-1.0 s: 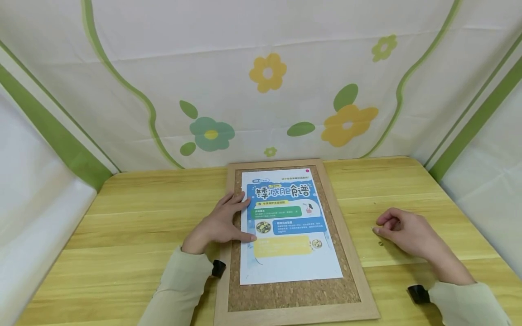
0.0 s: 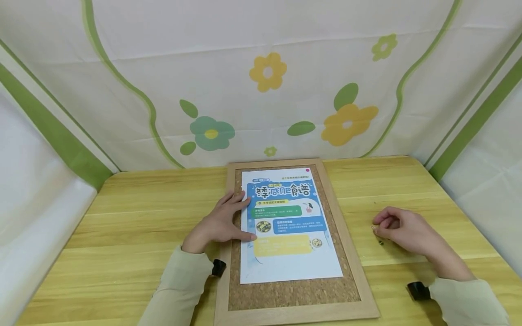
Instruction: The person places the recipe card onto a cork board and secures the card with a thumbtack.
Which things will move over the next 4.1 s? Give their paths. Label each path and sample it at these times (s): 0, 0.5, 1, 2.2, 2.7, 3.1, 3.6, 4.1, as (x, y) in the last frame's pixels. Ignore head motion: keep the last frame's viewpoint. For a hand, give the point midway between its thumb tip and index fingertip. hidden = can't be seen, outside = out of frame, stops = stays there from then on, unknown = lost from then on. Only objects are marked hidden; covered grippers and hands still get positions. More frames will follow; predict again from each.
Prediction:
mint green thumbtack: (374, 227) (373, 228) (373, 228) (371, 221) (366, 223) (352, 232) (339, 242) (333, 262)
right hand: (376, 229) (375, 230) (374, 230) (372, 225) (367, 228) (353, 236) (340, 246) (332, 265)

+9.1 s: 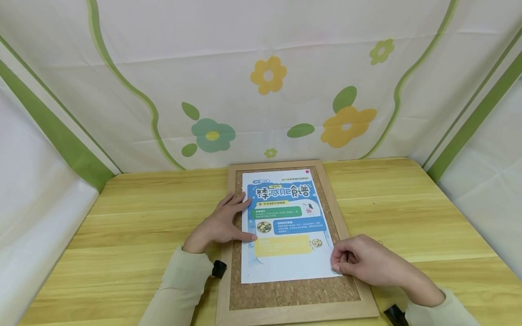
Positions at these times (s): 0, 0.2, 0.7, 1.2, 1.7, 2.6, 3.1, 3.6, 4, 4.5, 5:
right hand: (334, 272) (335, 272) (336, 272) (334, 271) (335, 271) (337, 269) (362, 249) (390, 248) (383, 247) (377, 250) (374, 250)

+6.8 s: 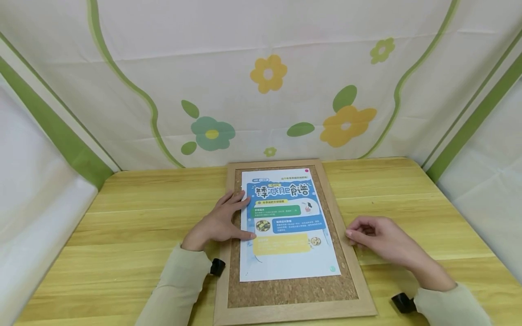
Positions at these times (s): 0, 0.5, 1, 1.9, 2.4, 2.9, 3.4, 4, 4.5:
dark green thumbtack: (347, 233) (324, 226) (302, 233) (263, 252) (245, 273) stops
right hand: (348, 237) (326, 230) (302, 236) (264, 255) (245, 274) stops

